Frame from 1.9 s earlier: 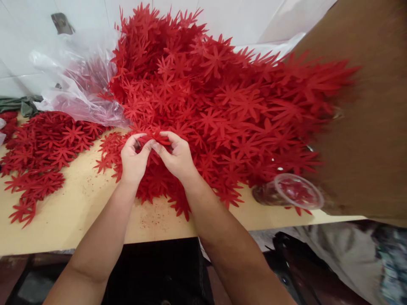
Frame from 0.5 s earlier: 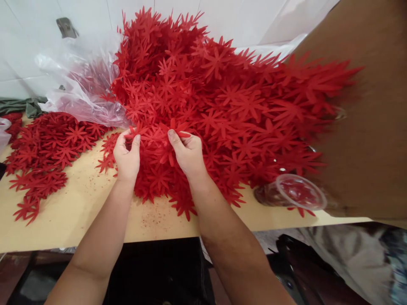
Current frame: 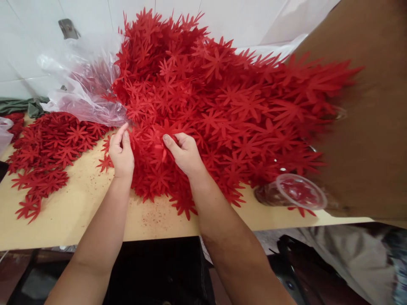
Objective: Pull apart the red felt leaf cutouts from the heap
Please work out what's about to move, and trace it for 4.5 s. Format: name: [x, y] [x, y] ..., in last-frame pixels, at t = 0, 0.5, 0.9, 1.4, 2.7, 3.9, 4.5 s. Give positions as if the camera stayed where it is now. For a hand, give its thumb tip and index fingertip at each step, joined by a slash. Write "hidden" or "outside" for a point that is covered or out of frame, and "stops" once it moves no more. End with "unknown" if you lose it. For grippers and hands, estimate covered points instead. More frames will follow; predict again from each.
stack of red felt leaf cutouts: [159, 142] [151, 139] [153, 142] [157, 138] [148, 133] [162, 138] [163, 134]
left hand: [126, 132]/[127, 124] [144, 135]/[146, 139] [145, 134]/[140, 130] [153, 136]/[145, 148] [149, 134]/[141, 124] [159, 142]/[157, 138] [157, 139]/[148, 137]
right hand: [164, 135]/[166, 145] [149, 151]/[152, 148] [155, 144]/[158, 146] [162, 137]/[163, 140] [152, 151]/[150, 147] [176, 128]/[177, 130] [174, 127]/[178, 140]

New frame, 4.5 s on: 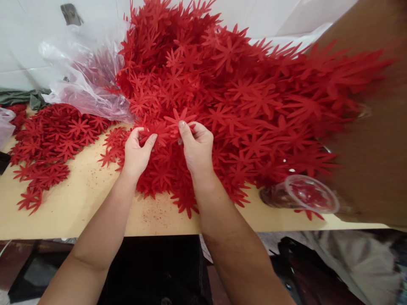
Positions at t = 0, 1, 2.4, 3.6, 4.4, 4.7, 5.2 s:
stack of red felt leaf cutouts: [167, 129] [189, 122] [180, 124] [158, 134] [132, 122] [135, 122] [164, 131]
left hand: [160, 134]/[151, 132] [147, 128]/[141, 132] [155, 135]/[151, 125] [147, 130]/[145, 131] [126, 122]/[129, 129] [132, 122]/[132, 129] [162, 143]/[165, 139]
right hand: [179, 121]/[182, 135] [192, 120]/[190, 116] [183, 125]/[186, 124] [166, 133]/[168, 131] [164, 140]/[163, 138] [177, 129]/[171, 127] [170, 132]/[171, 136]

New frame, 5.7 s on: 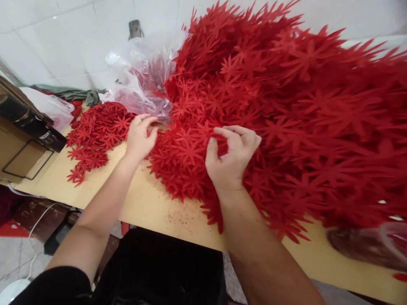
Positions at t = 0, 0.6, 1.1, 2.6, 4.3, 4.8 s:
stack of red felt leaf cutouts: hidden [115, 114] [211, 138] [238, 199] [303, 211] [208, 200]
left hand: [155, 129]/[158, 120] [117, 113]/[117, 110] [200, 136]/[211, 134] [234, 169]/[235, 140] [317, 218]/[292, 165] unknown
right hand: [212, 141]/[214, 130] [212, 141]/[210, 135] [241, 133]/[223, 129] [280, 172]/[222, 147] outside/[306, 160] [223, 233]/[224, 172]

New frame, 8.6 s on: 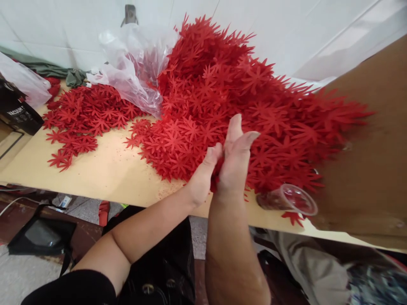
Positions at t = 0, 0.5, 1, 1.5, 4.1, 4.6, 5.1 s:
stack of red felt leaf cutouts: [218, 169] [236, 162] [227, 165] [220, 168] [195, 156] [211, 155] [209, 156]
left hand: [211, 149]/[233, 135] [232, 149]/[237, 135] [226, 145]/[241, 131] [219, 148]/[235, 141] [194, 143]/[196, 146] [208, 154]/[205, 146] [194, 148]/[201, 149]
right hand: [251, 142]/[237, 114] [276, 140]/[251, 113] [252, 143]/[244, 115] [252, 141]/[233, 120] [264, 201]/[282, 202] [200, 161]/[200, 155] [212, 153]/[211, 156]

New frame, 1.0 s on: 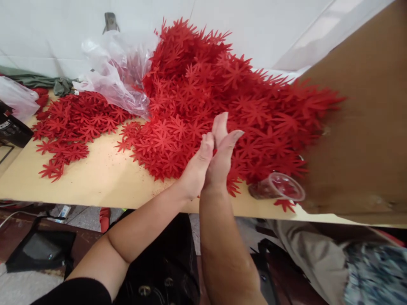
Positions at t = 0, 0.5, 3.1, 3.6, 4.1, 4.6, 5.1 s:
stack of red felt leaf cutouts: [214, 161] [208, 164] [185, 154] [199, 153] [197, 154] [195, 155] [190, 151]
left hand: [210, 142]/[223, 127] [204, 145]/[219, 137] [182, 142]/[184, 145] [196, 151]/[193, 144] [183, 147]/[189, 147] [199, 156]/[197, 148] [181, 141]/[179, 141]
right hand: [234, 137]/[225, 111] [235, 136]/[216, 117] [256, 192]/[272, 192] [188, 160]/[189, 153] [199, 150]/[200, 153] [196, 149]/[193, 158] [194, 160]/[195, 160]

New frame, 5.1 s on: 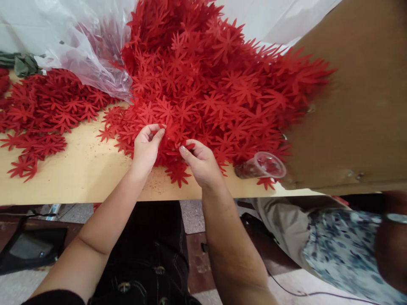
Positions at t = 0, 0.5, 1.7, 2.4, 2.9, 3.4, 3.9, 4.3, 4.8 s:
stack of red felt leaf cutouts: [174, 138] [198, 142] [191, 103] [175, 108] [162, 114] [174, 124] [181, 114] [181, 113] [179, 128]
left hand: [165, 128]/[163, 128] [169, 117]/[165, 125] [159, 118]/[156, 114] [154, 114]/[153, 108] [159, 113]/[158, 120] [144, 106]/[140, 103] [186, 136]/[177, 117] [173, 128]/[172, 127] [174, 128]/[176, 116]
right hand: [178, 147]/[180, 148] [194, 136]/[192, 149] [189, 99]/[194, 109] [184, 100]/[185, 116] [166, 109]/[159, 127] [175, 117]/[176, 127] [184, 108]/[182, 115] [184, 106]/[183, 117] [181, 108]/[184, 120]

